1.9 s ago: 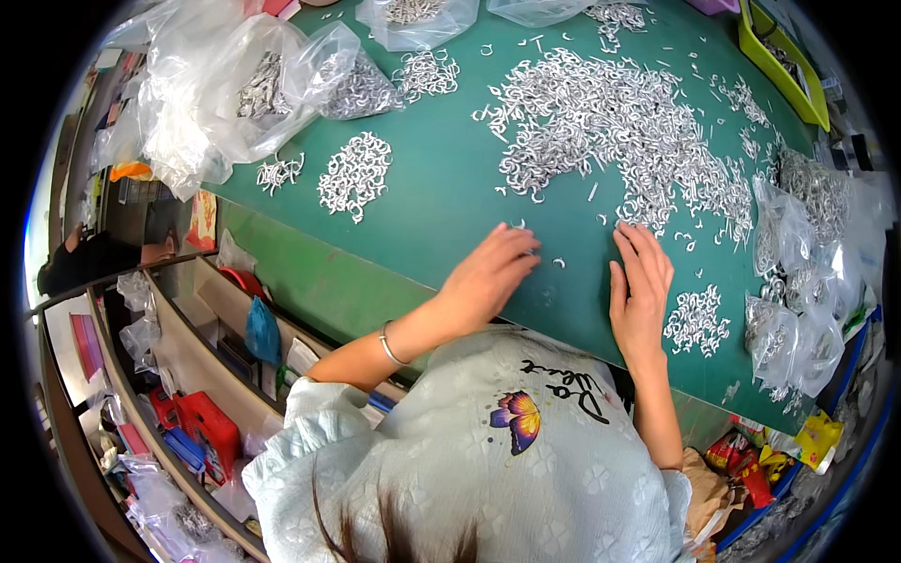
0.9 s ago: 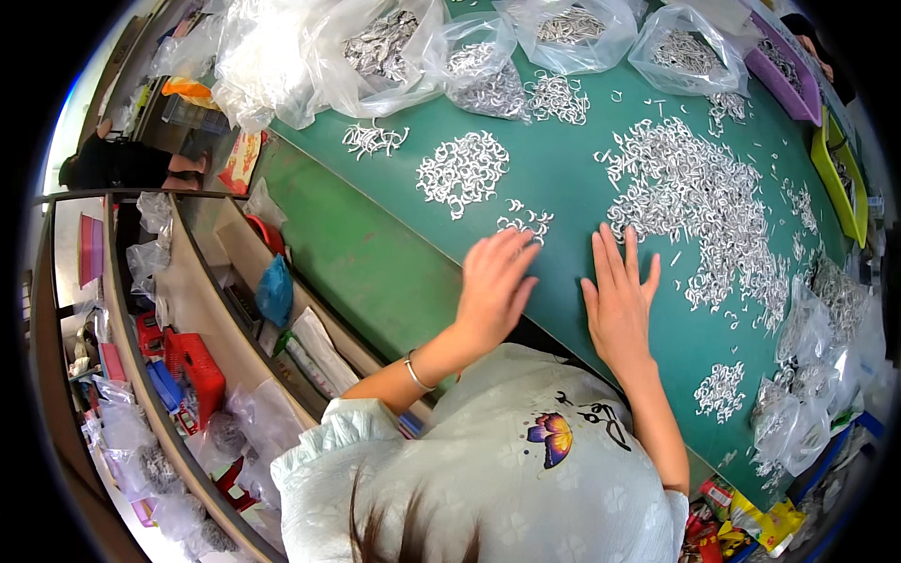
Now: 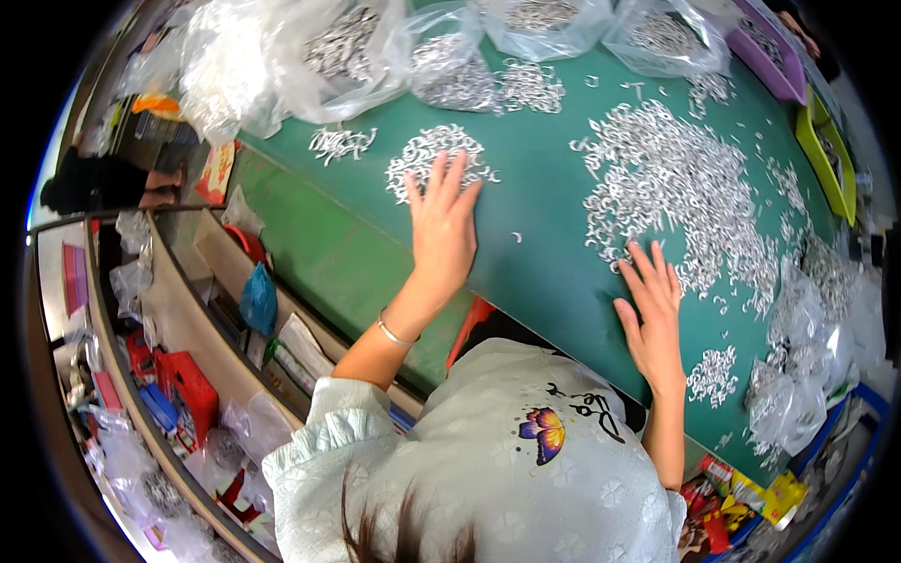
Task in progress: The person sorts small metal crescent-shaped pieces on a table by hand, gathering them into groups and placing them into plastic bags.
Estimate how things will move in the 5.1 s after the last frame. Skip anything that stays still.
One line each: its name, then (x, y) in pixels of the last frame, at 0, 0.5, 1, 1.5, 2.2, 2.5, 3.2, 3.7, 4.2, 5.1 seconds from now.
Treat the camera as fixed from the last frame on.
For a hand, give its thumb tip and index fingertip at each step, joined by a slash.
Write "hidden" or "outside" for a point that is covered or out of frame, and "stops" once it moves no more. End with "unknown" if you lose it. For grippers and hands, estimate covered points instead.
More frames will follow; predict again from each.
small cluster of metal crescent pieces: hidden (598, 235) (609, 292) (610, 287) (601, 281) (585, 272) stops
left hand: (464, 203)/(477, 183) (561, 276)/(603, 250) (579, 320)/(604, 296) (584, 305)/(600, 285) (592, 305)/(610, 279) (583, 291)/(603, 264) (615, 327)/(641, 305) (604, 318)/(632, 297) (612, 323)/(635, 304) (612, 334)/(633, 318)
right hand: (617, 300)/(624, 261) (613, 330)/(632, 285) (615, 348)/(639, 306) (617, 381)/(642, 340) (612, 303)/(636, 260) (604, 352)/(632, 308) (613, 370)/(644, 325) (629, 380)/(662, 342) (640, 368)/(667, 336) (627, 359)/(649, 320)

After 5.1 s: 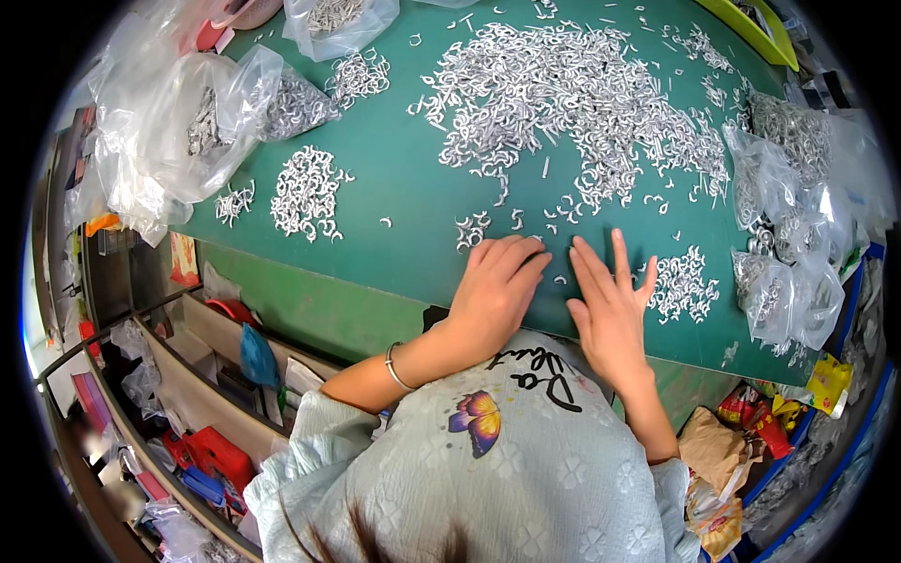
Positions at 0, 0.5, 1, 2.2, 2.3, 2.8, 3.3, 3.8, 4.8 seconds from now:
handful of metal crescent pieces: hidden hidden hidden hidden hidden hidden (546, 271) (538, 274) (522, 281)
left hand: (535, 280)/(547, 255) (543, 290)/(555, 266) (542, 294)/(554, 268) (540, 300)/(555, 281) (546, 295)/(561, 274) (546, 299)/(569, 277) (531, 288)/(541, 259) (540, 309)/(559, 281) (522, 298)/(537, 286)
right hand: (568, 300)/(575, 250) (589, 321)/(595, 270) (572, 293)/(572, 244) (576, 282)/(579, 231) (582, 267)/(592, 216) (604, 263)/(599, 225) (578, 289)/(583, 246) (574, 294)/(588, 241) (592, 304)/(613, 254)

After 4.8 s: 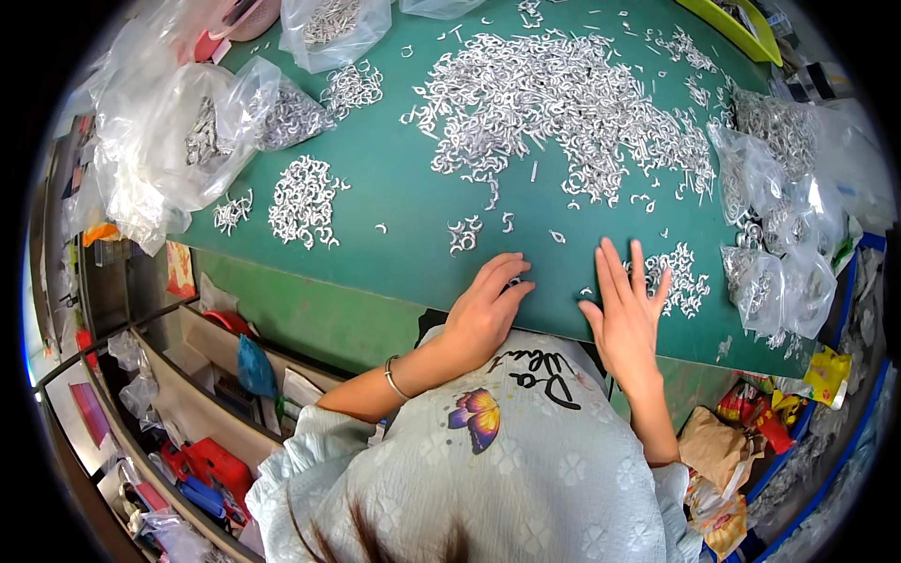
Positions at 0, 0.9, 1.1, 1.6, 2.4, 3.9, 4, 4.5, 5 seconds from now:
left hand: (515, 299)/(529, 288) (510, 300)/(529, 284) (509, 300)/(528, 285) (520, 301)/(547, 276) (518, 298)/(535, 277) (519, 300)/(531, 279) (516, 299)/(529, 280) (518, 293)/(531, 273) (509, 299)/(531, 273)
right hand: (584, 304)/(602, 254) (604, 273)/(625, 226) (602, 294)/(620, 244) (579, 281)/(608, 227) (592, 278)/(607, 233) (614, 306)/(629, 260) (608, 314)/(618, 265) (573, 272)/(583, 217) (586, 240)/(594, 192)

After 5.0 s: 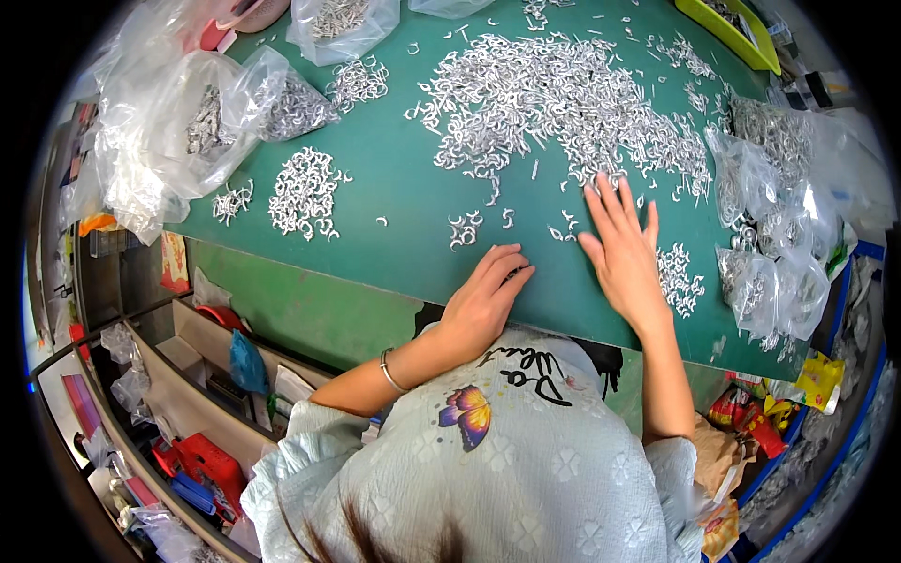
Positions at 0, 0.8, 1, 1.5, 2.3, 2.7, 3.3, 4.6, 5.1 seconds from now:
left hand: (506, 295)/(528, 270) (514, 295)/(526, 280) (515, 293)/(527, 279) (519, 293)/(534, 275) (529, 296)/(538, 271) (532, 301)/(540, 281) (522, 291)/(534, 281) (528, 291)/(545, 272) (529, 300)/(537, 280)
right hand: (583, 238)/(591, 191) (572, 307)/(584, 254) (566, 301)/(581, 245) (552, 334)/(573, 277) (532, 321)/(553, 260) (576, 316)/(599, 264) (550, 281)/(564, 228) (541, 323)/(558, 276) (555, 300)/(574, 249)

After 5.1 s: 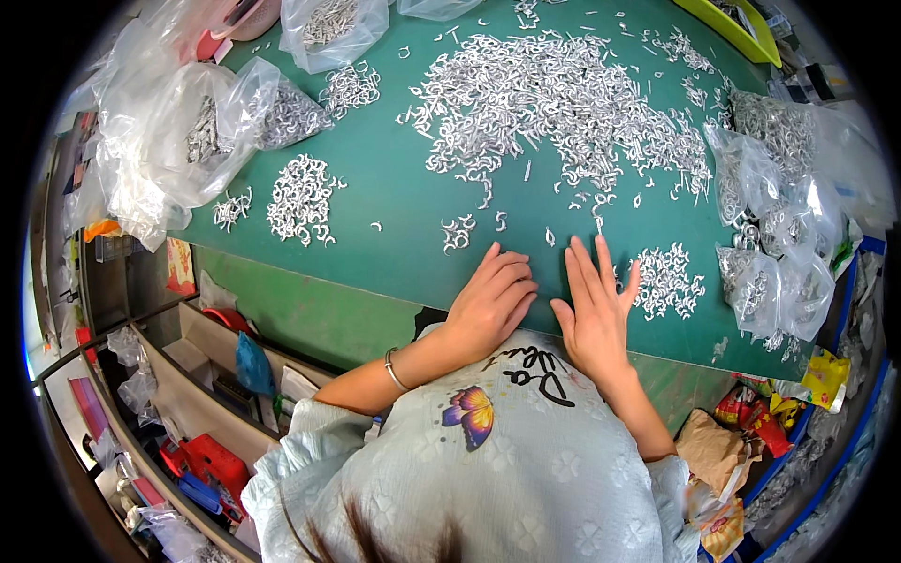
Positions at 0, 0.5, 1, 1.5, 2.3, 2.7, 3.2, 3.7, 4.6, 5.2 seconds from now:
left hand: (527, 302)/(535, 282) (524, 294)/(536, 283) (522, 296)/(536, 281) (523, 294)/(536, 281) (522, 293)/(535, 280) (523, 293)/(536, 277) (520, 291)/(535, 276) (519, 289)/(535, 276) (525, 283)/(538, 268) (538, 301)/(541, 290)
right hand: (553, 301)/(572, 250) (579, 313)/(601, 263) (589, 264)/(614, 215) (572, 245)/(583, 201) (576, 265)/(603, 223) (546, 309)/(563, 260) (575, 330)/(605, 283) (583, 272)/(623, 231) (531, 322)/(554, 264) (576, 263)/(599, 208)

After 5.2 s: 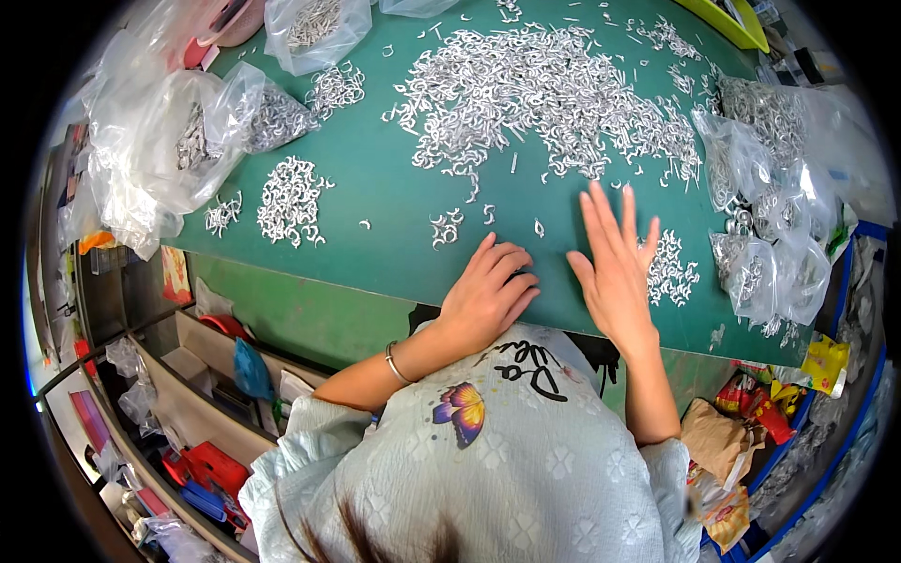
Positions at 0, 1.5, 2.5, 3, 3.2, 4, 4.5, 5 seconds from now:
handful of metal crescent pieces: hidden hidden (512, 265) (502, 252) (499, 247) (508, 266) (507, 264) (510, 240)
left hand: (530, 294)/(533, 283) (508, 287)/(524, 276) (510, 283)/(526, 274) (513, 290)/(532, 280) (508, 294)/(526, 277) (510, 287)/(524, 271) (508, 289)/(522, 270) (518, 264)/(530, 245)
right hand: (567, 254)/(587, 199) (613, 262)/(630, 230) (575, 223)/(592, 187) (545, 224)/(551, 175) (538, 264)/(543, 206) (574, 307)/(594, 255) (607, 261)/(630, 222) (602, 252)/(605, 236)

